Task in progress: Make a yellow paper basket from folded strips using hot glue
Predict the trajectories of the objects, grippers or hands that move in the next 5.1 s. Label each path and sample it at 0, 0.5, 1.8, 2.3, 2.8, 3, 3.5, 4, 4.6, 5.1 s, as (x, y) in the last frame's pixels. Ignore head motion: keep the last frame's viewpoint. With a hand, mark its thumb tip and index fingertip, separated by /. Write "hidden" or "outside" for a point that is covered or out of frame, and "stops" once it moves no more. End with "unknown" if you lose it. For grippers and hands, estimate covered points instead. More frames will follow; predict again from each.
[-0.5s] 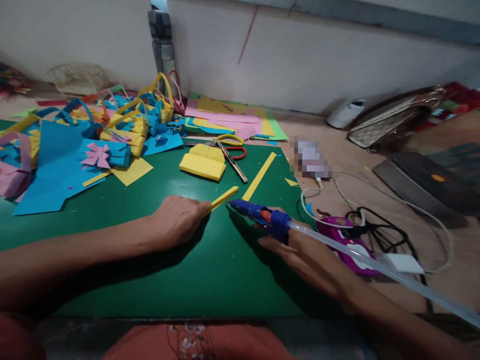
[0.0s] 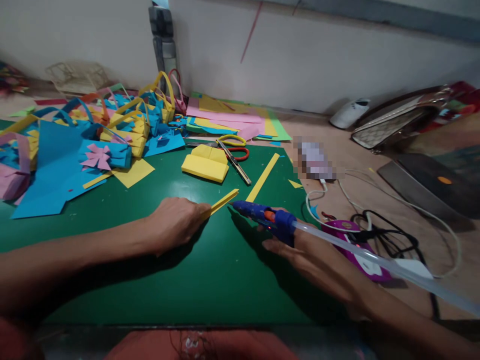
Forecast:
blue hot glue gun: hidden hidden (270, 201) (269, 204) (261, 210) (258, 213) (248, 221) (240, 228) (230, 237) (218, 244)
long folded yellow paper strip: (207, 212) (207, 213) (205, 214) (205, 214) (204, 216) (202, 217) (200, 219) stops
left hand: (201, 216)/(204, 213) (202, 216)/(205, 211) (200, 218)/(205, 217) (198, 216)/(206, 216) (200, 216)/(210, 216) (197, 215)/(211, 215) (195, 215)/(212, 216) (191, 216)/(209, 218) stops

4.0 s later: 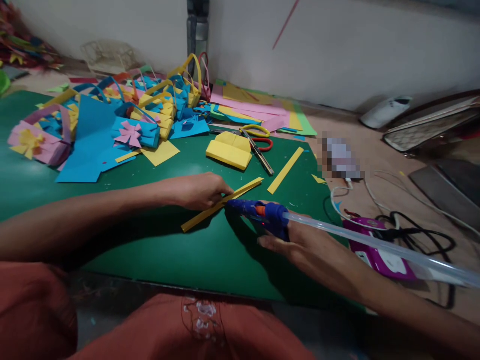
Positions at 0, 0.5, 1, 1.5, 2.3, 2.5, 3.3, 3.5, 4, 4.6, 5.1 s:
blue hot glue gun: (267, 214) (257, 221) (246, 225) (238, 231) (234, 236) (291, 198) (280, 169) (278, 170) (282, 166) stops
left hand: (217, 199)/(232, 203) (216, 196)/(230, 198) (214, 197)/(231, 199) (218, 196)/(232, 197) (219, 197)/(231, 197) (219, 199)/(232, 200) (225, 203)/(232, 197) (223, 201)/(232, 199) (232, 202)/(241, 190) (235, 200)/(244, 190) (221, 209)/(238, 199)
right hand: (260, 234)/(262, 231) (249, 240)/(242, 228) (239, 246)/(226, 225) (231, 251)/(230, 246) (225, 261)/(210, 237) (258, 225)/(257, 227) (258, 179)/(254, 177) (257, 180)/(253, 178) (261, 173)/(260, 173) (263, 170)/(262, 169) (258, 173)/(256, 172)

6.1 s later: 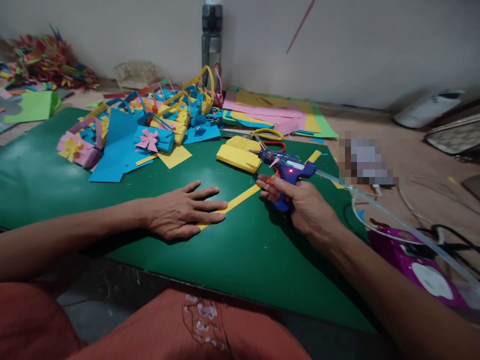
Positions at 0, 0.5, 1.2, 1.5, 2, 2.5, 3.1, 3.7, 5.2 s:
blue hot glue gun: (289, 169) (291, 170) (295, 168) (300, 168) (299, 164) (303, 163) (408, 149) (402, 175) (320, 171)
long folded yellow paper strip: (227, 206) (231, 208) (238, 205) (239, 204) (242, 201) (246, 196) (257, 197) (283, 188) (264, 199)
left hand: (200, 230)/(225, 219) (209, 230)/(223, 221) (226, 217)/(248, 204) unknown
right hand: (268, 177)/(266, 176) (267, 177)/(265, 176) (269, 176)/(268, 175) (274, 172)/(275, 171) (273, 174)/(271, 172) (275, 174)/(271, 173) (329, 170)/(314, 164) (372, 195)/(361, 176) (345, 185)/(328, 174)

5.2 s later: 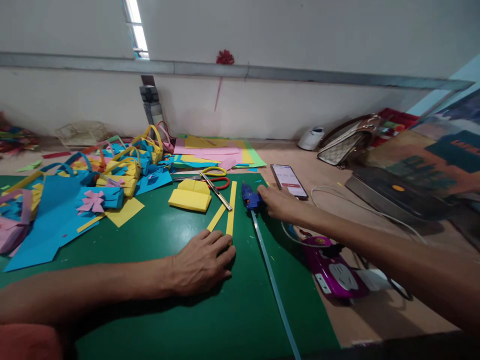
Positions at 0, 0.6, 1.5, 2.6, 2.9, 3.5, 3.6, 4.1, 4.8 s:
yellow folded paper basket body: (191, 196) (192, 195) (194, 184) (219, 208) (216, 223) (216, 227) (215, 227) (200, 211) (188, 209)
left hand: (231, 272)/(234, 251) (188, 207)/(183, 177) (183, 194)/(165, 158) (192, 227)/(206, 209) (203, 227)/(214, 217) (219, 236)/(228, 237) (218, 235)/(225, 235) (207, 220)/(212, 217) (200, 225)/(206, 219)
right hand: (272, 205)/(261, 197) (231, 208)/(224, 195) (214, 197)/(218, 180) (234, 218)/(239, 188) (234, 229)/(235, 198) (234, 239)/(233, 212) (234, 239)/(234, 211) (229, 242)/(228, 210) (226, 259)/(218, 231)

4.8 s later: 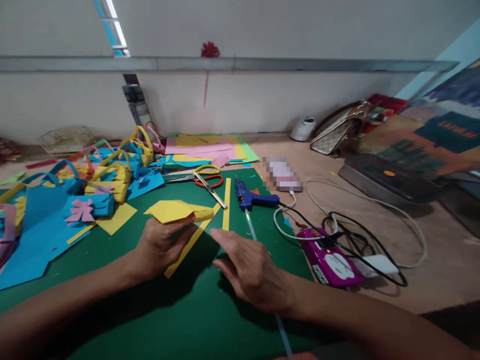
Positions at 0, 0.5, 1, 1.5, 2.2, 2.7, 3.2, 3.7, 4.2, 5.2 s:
flat yellow paper strip: (227, 205) (227, 205) (227, 205) (227, 205) (225, 208) (244, 194) (222, 207) (236, 200) (246, 170) (248, 211)
yellow folded paper basket body: (179, 212) (174, 209) (172, 191) (171, 182) (182, 199) (190, 213) (193, 210) (197, 217) (192, 215) (206, 233)
left hand: (192, 227)/(197, 221) (188, 224)/(193, 223) (184, 202)/(187, 202) (178, 186)/(181, 182) (182, 190)/(185, 186) (190, 207)/(175, 198) (201, 222)/(186, 212) (208, 234)/(208, 238) (208, 237)/(202, 245) (211, 249)/(196, 258)
right hand: (219, 261)/(209, 233) (221, 273)/(201, 260) (213, 267)/(204, 261) (234, 212)/(237, 216) (225, 229)/(228, 230) (261, 205)/(253, 203) (235, 246)/(219, 236) (232, 245)/(220, 234) (231, 221)/(233, 223) (239, 229)/(234, 219)

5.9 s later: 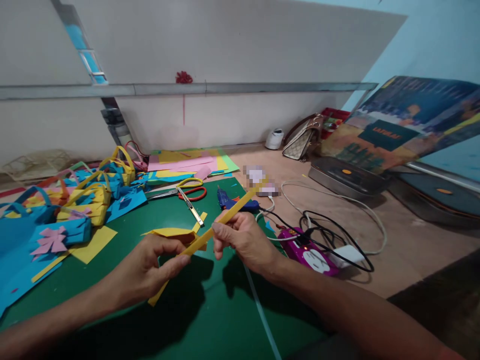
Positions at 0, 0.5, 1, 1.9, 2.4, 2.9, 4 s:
flat yellow paper strip: (227, 215) (230, 211) (230, 209) (226, 210) (224, 209) (224, 210) (180, 180)
yellow folded paper basket body: (176, 237) (179, 232) (181, 230) (177, 225) (177, 224) (177, 231) (169, 225)
left hand: (191, 255)/(176, 273) (188, 246)/(177, 264) (181, 232)/(182, 248) (175, 225)/(182, 229) (173, 223)/(185, 227) (181, 235)/(184, 240) (164, 212)/(165, 215)
right hand: (209, 223)/(213, 235) (213, 214)/(216, 237) (220, 204)/(216, 239) (218, 204)/(214, 229) (217, 204)/(214, 230) (213, 205)/(213, 236) (239, 209)/(238, 203)

